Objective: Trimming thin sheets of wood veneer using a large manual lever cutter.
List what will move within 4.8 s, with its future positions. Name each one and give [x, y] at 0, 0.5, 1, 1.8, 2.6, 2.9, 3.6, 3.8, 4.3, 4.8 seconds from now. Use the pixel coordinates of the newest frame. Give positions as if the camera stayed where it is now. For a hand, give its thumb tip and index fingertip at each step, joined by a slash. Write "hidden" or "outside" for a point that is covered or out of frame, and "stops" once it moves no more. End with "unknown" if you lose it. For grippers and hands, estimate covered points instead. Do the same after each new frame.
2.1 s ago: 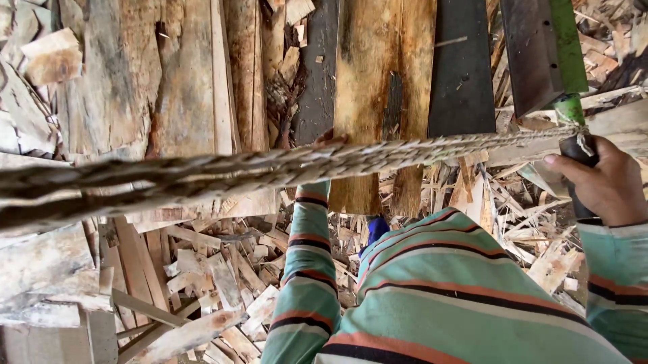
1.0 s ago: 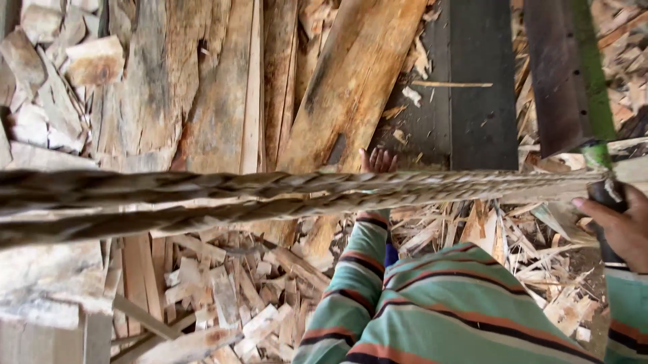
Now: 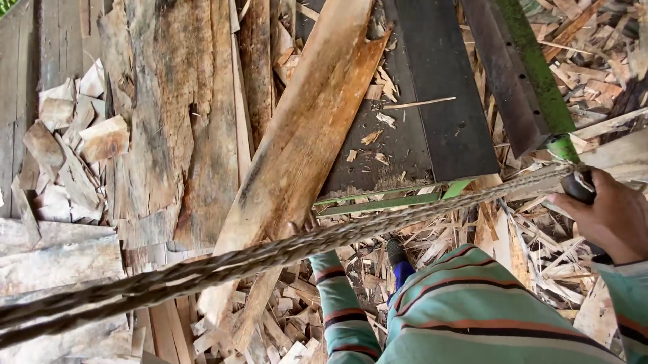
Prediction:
pale veneer sheet with a notched end: [294, 147] [271, 181] [262, 245] [352, 88] [422, 106] [429, 104] [433, 83] [433, 84] [438, 94] [436, 89]
green cutter blade lever with black handle: [532, 91] [535, 92] [535, 92] [535, 92] [535, 92] [535, 92] [533, 67] [533, 65] [510, 100] [535, 77]
left hand: [299, 241]/[302, 230] [248, 307]/[250, 289] outside [360, 169]/[373, 168] [415, 189]/[404, 173] [422, 192]/[416, 174] [426, 162]/[417, 150] [427, 159]/[419, 147] [431, 163]/[421, 151] [432, 166]/[421, 154]
right hand: [551, 199]/[581, 189] [467, 209]/[473, 186] [394, 152]/[393, 112] [424, 177]/[418, 174] [447, 216]/[444, 199] [525, 198]/[512, 196] [554, 187]/[567, 174] [554, 186]/[567, 173] [519, 207]/[535, 195] [553, 185]/[571, 187]

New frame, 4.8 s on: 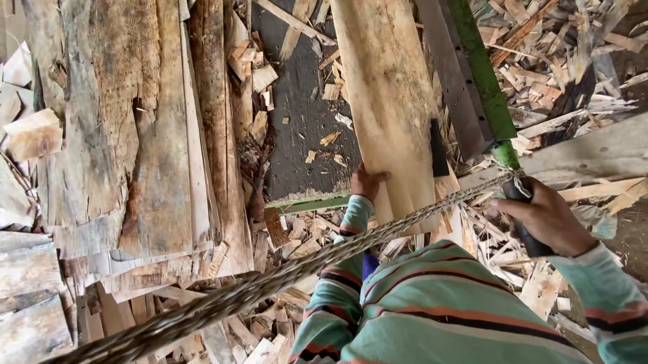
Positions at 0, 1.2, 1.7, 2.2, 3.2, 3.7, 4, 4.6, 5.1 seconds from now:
pale veneer sheet with a notched end: [390, 96] [389, 110] [377, 114] [328, 120] [54, 304] [6, 310] stops
left hand: [387, 174]/[377, 161] [388, 193]/[379, 178] [374, 191]/[368, 178] [313, 196]/[320, 182] [79, 311]/[69, 314] [135, 316]/[148, 307] [134, 296]/[155, 282] [152, 223]/[140, 215] [154, 189]/[161, 188]
right hand: [493, 202]/[508, 203] [501, 203]/[510, 183] [500, 207]/[510, 182] [499, 208]/[516, 179] [303, 246]/[307, 226] [274, 240]/[273, 235] [282, 243]/[285, 234] [237, 238]/[240, 223] [236, 217]/[235, 205]

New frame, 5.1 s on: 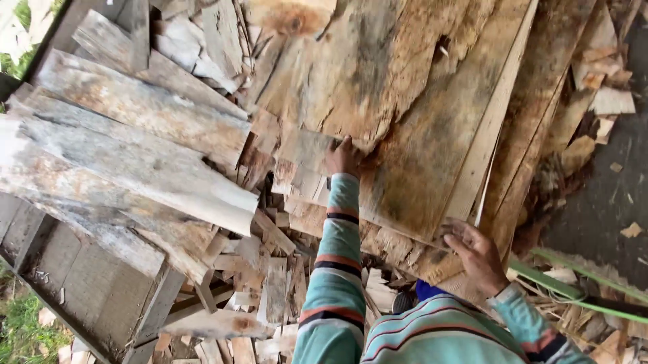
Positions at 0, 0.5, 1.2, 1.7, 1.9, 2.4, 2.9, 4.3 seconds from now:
brown veneer sheet with a dark knot: [425, 40] [425, 40] [425, 40] [425, 40] [425, 40] [425, 40] outside [511, 96]
left hand: [345, 130]/[342, 131] [389, 91]/[365, 77] [405, 67]/[385, 47] [428, 40]/[393, 23] [427, 44]/[392, 27] [416, 84]/[377, 51] [392, 104]/[358, 80] unknown
right hand: [448, 232]/[446, 216] [430, 206]/[425, 193] [430, 208]/[429, 198] [428, 207]/[428, 197] [434, 205]/[433, 195] [455, 81]/[466, 67] [445, 39]/[445, 41] [442, 209]/[453, 208]

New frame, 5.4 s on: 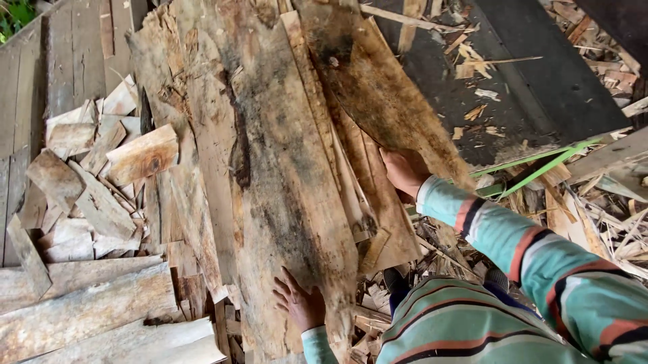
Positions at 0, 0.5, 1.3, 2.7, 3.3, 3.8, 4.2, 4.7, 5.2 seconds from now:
brown veneer sheet with a dark knot: [390, 96] [533, 83] [565, 5] outside outside [584, 8] [591, 31] [577, 60] [566, 55]
green cutter blade lever with black handle: [618, 30] [618, 30] [618, 30] outside outside outside outside outside outside
wide gray veneer sheet with a bark streak: [278, 177] [248, 159] stops
left hand: [319, 283]/[283, 265] [476, 188]/[472, 188] [504, 163]/[504, 159] [528, 106]/[517, 109] [524, 106]/[511, 111] [522, 129]/[517, 130] [518, 145]/[520, 147] [519, 172]/[519, 167] [519, 175]/[511, 160]
right hand: [391, 162]/[392, 160] [561, 140]/[552, 122] [566, 150]/[573, 126] outside outside outside outside outside [647, 154]/[647, 149]

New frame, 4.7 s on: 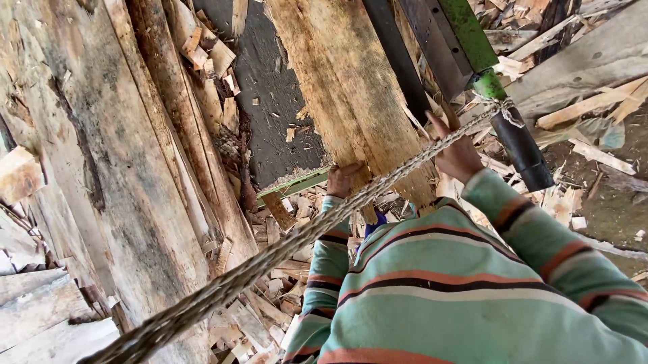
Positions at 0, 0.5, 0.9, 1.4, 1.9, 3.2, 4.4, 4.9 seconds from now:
brown veneer sheet with a dark knot: [346, 91] [339, 85] [338, 84] [342, 86] [346, 67] [371, 44] [336, 63] [274, 100]
green cutter blade lever with black handle: [466, 45] [466, 45] [466, 45] [466, 45] [466, 45] [470, 6] [447, 31] [455, 29]
left hand: [357, 170]/[359, 164] [359, 171]/[353, 157] [338, 164]/[340, 162] [362, 143]/[354, 129] [349, 143]/[349, 136] [367, 95]/[349, 95] [328, 95]/[328, 91] [319, 116]/[326, 109]
right hand: [432, 142]/[433, 113] [443, 157]/[445, 150] [416, 169]/[413, 162] [393, 152]/[399, 146] [375, 199]/[366, 164] [505, 136]/[519, 103] [483, 158]/[503, 147] [487, 149]/[503, 141]

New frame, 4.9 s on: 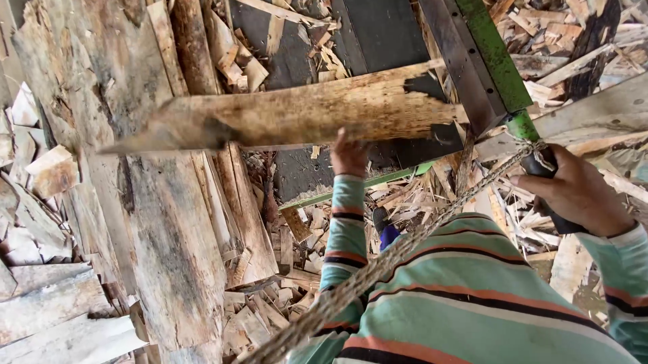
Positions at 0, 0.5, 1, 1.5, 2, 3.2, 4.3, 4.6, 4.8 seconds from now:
brown veneer sheet with a dark knot: [299, 113] [306, 116] [302, 124] [311, 130] [296, 133] [335, 128] [298, 139] [303, 126] [310, 121]
green cutter blade lever with black handle: [488, 71] [490, 78] [478, 90] [531, 64] [460, 75] [471, 71] [466, 73] [491, 67] [525, 56]
left hand: [341, 131]/[349, 124] [317, 129]/[322, 127] [346, 124]/[348, 128] [347, 131]/[347, 137] [345, 132]/[349, 134] [339, 194]/[356, 190] [276, 167]/[288, 165] [273, 152]/[280, 149] [280, 146]/[281, 148]
right hand: [513, 182]/[530, 174] [513, 187]/[530, 176] [501, 189]/[517, 177] [559, 177]/[572, 151] [492, 194]/[508, 188] [507, 187]/[531, 184] [500, 186]/[514, 178] [532, 185]/[548, 170] [564, 169]/[580, 147]

